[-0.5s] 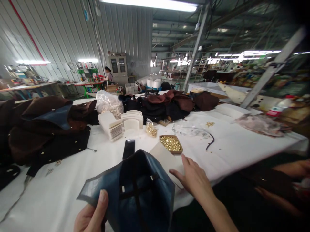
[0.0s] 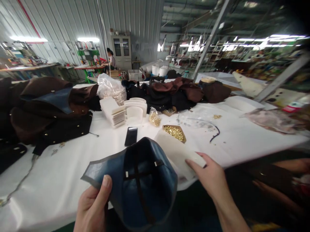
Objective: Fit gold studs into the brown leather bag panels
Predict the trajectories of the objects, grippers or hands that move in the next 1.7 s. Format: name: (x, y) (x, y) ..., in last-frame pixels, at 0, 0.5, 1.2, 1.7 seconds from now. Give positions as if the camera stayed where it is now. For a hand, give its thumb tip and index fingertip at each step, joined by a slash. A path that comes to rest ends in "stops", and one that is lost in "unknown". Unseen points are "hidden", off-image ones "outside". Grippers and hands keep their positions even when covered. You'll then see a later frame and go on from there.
brown leather bag with blue lining: (140, 180) (134, 190) (130, 166) (132, 167)
white stiffener board: (178, 154) (165, 169) (135, 179) (136, 180)
left hand: (112, 178)/(116, 179) (104, 176)/(111, 180) (101, 176)/(104, 177) (104, 183)/(98, 204)
right hand: (191, 158)/(195, 155) (172, 169)/(165, 150) (148, 171)/(140, 155) (148, 176)/(138, 157)

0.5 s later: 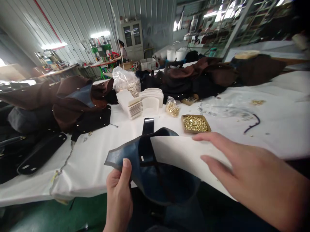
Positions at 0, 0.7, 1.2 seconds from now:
brown leather bag with blue lining: (157, 173) (151, 153) (153, 154)
white stiffener board: (189, 157) (156, 165) (156, 166)
left hand: (130, 158)/(135, 163) (127, 158)/(128, 160) (130, 163)/(127, 180)
right hand: (197, 157)/(188, 138) (168, 158)/(160, 144) (169, 164)/(158, 146)

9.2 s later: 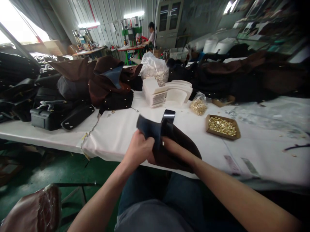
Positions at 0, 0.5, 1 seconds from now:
left hand: (152, 141)/(149, 141) (156, 145)/(150, 141) (140, 144)/(147, 137)

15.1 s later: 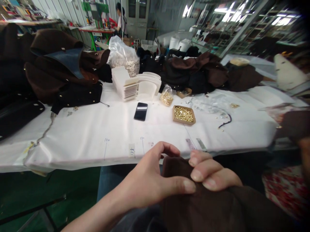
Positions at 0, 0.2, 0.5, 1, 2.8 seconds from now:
brown leather bag with blue lining: (203, 203) (203, 201) (204, 204) (193, 211) hidden
left hand: (196, 192)/(181, 156) (187, 174)/(189, 167) (182, 203)/(199, 178) (165, 201)/(191, 190) unknown

